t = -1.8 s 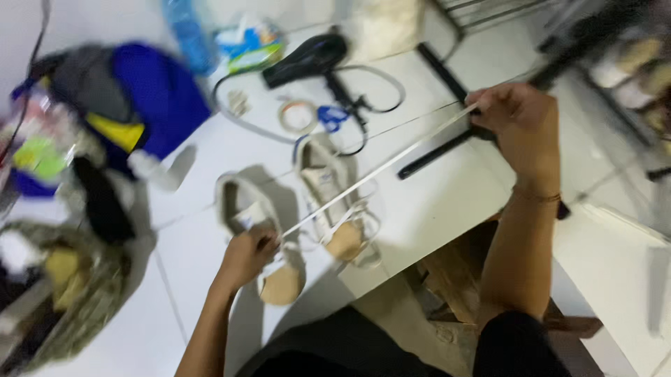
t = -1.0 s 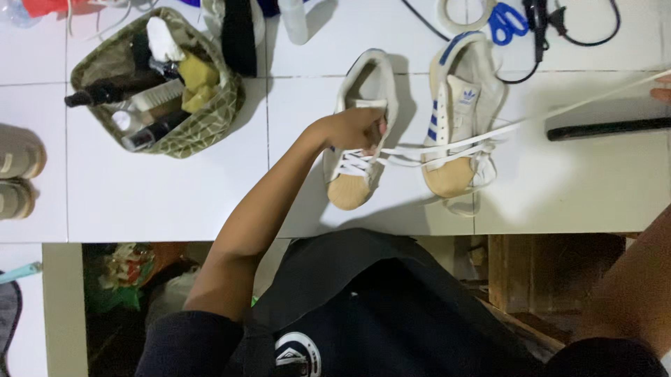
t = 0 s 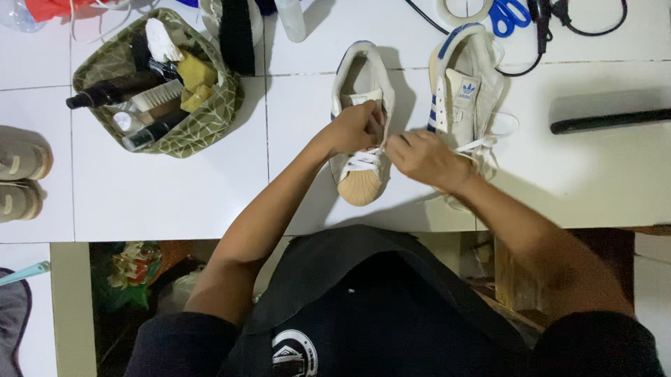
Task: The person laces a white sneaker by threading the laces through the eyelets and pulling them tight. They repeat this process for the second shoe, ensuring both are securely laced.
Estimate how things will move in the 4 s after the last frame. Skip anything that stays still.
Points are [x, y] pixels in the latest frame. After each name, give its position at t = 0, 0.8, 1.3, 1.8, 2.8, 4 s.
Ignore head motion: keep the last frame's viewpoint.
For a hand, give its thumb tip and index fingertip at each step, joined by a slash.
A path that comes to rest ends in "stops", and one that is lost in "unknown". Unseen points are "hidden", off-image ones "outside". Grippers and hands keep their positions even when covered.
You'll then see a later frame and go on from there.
white shoelace: [375, 157] [386, 144] [393, 133] [388, 143] [542, 130] [366, 144]
left hand: [376, 139]/[380, 124] [376, 141]/[379, 124] [345, 123]/[349, 91] [348, 118]/[328, 99] [356, 135]/[337, 148] [337, 135]/[337, 139]
right hand: [390, 139]/[399, 149] [411, 127]/[414, 133] [449, 127]/[450, 128] [419, 142]/[417, 138] outside [379, 115]/[377, 108]

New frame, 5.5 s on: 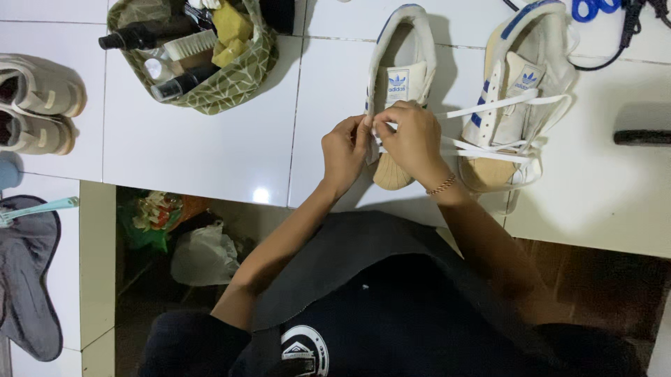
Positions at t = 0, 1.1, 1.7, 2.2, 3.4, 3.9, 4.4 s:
white sneaker with blue stripes: [398, 96] [398, 98] [399, 97] [399, 97] [391, 109] [396, 109] [396, 104]
white shoelace: [404, 138] [388, 139] [386, 133] [388, 131] [222, 112] [334, 128] [394, 136]
left hand: [367, 119]/[371, 120] [367, 128]/[371, 124] [372, 133]/[370, 127] [371, 134]/[363, 132] outside unknown
right hand: [379, 122]/[377, 123] [387, 120]/[385, 118] [380, 131]/[374, 110] [378, 133]/[373, 114] [378, 137]/[373, 111] [445, 121]/[437, 108] [437, 113]/[421, 107]

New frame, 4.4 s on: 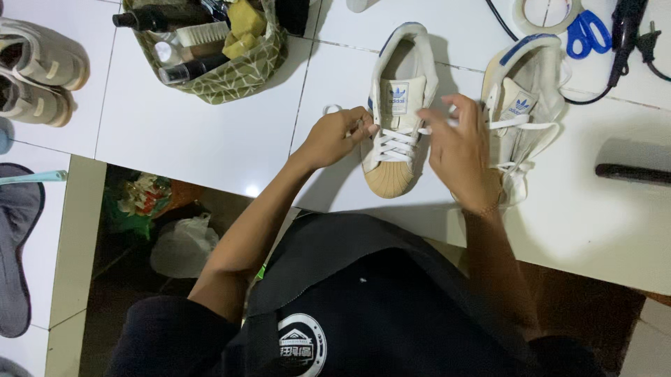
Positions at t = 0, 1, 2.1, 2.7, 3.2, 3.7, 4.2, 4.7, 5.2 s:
white shoelace: [394, 141] [395, 143] [288, 107] [296, 105] [396, 142] stops
left hand: [373, 129]/[368, 133] [363, 134]/[365, 136] [66, 51]/[84, 71] outside [380, 126]/[383, 122] [386, 120]/[389, 116] [381, 126]/[416, 68] [396, 135]/[393, 104] [399, 127]/[406, 103]
right hand: [437, 124]/[423, 116] [404, 90]/[406, 85] [409, 81]/[413, 77] [413, 86]/[414, 78] [410, 90]/[410, 81] [410, 90]/[410, 80] [411, 93]/[411, 82] [410, 94]/[417, 84] [412, 135]/[420, 135]

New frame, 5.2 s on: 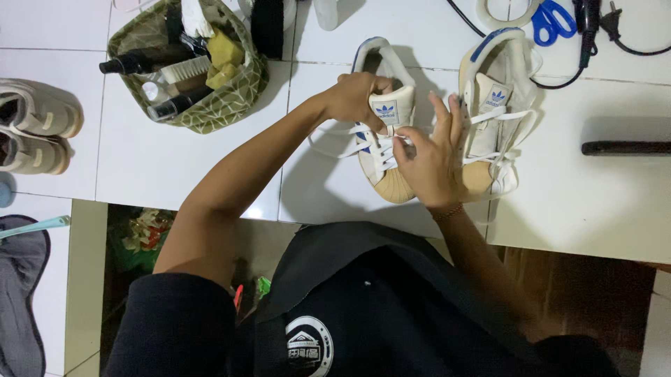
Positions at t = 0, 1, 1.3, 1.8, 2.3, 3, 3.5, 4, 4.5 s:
white sneaker with blue stripes: [386, 120] [387, 121] [387, 121] [384, 129] [378, 130] [377, 130] [366, 135] stops
white shoelace: [385, 147] [390, 148] [390, 148] [386, 154] [382, 155] [378, 157] [370, 162] [368, 166] [380, 151]
left hand: [383, 132]/[387, 108] [389, 131]/[381, 111] [380, 134]/[379, 111] [389, 135]/[380, 113] [377, 139]/[362, 117] [375, 146]/[365, 119] [364, 146]/[361, 123] [367, 154]/[362, 126] [373, 142]/[374, 121]
right hand: [396, 137]/[403, 136] [396, 129]/[398, 131] [395, 134]/[395, 133] [396, 147]/[399, 136] [394, 148]/[401, 145] [388, 148]/[391, 145] [380, 159]/[383, 152] [378, 156]/[382, 154] [430, 152]/[436, 151]

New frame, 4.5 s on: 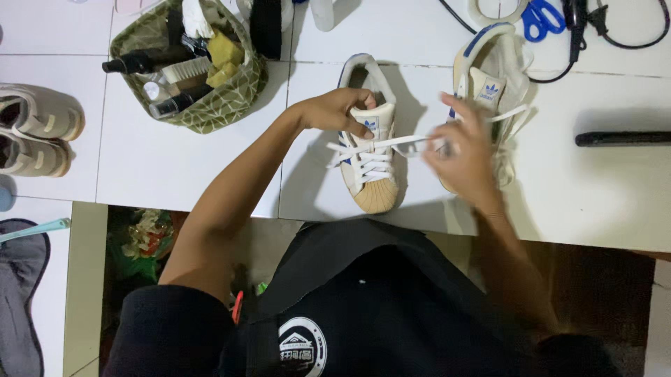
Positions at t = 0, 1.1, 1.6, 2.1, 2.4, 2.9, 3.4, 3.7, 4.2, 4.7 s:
white sneaker with blue stripes: [368, 133] [371, 127] [397, 133] [397, 133] [397, 133] [397, 133] [370, 122] [370, 115] stops
white shoelace: [380, 145] [424, 133] [475, 134] [511, 118] [505, 115] [392, 121] [368, 143] [390, 150] stops
left hand: [373, 136]/[373, 116] [371, 115]/[376, 102] [620, 78]/[589, 114] outside outside outside [333, 97]/[336, 97] [391, 126]/[388, 123] [392, 124]/[393, 123] [396, 123]/[395, 124]
right hand: [428, 143]/[435, 142] [561, 118]/[549, 132] [653, 78]/[640, 96] outside outside [501, 74]/[501, 66] [391, 134]/[399, 128] [403, 130]/[407, 124] [404, 129]/[407, 124] [402, 134]/[403, 125]

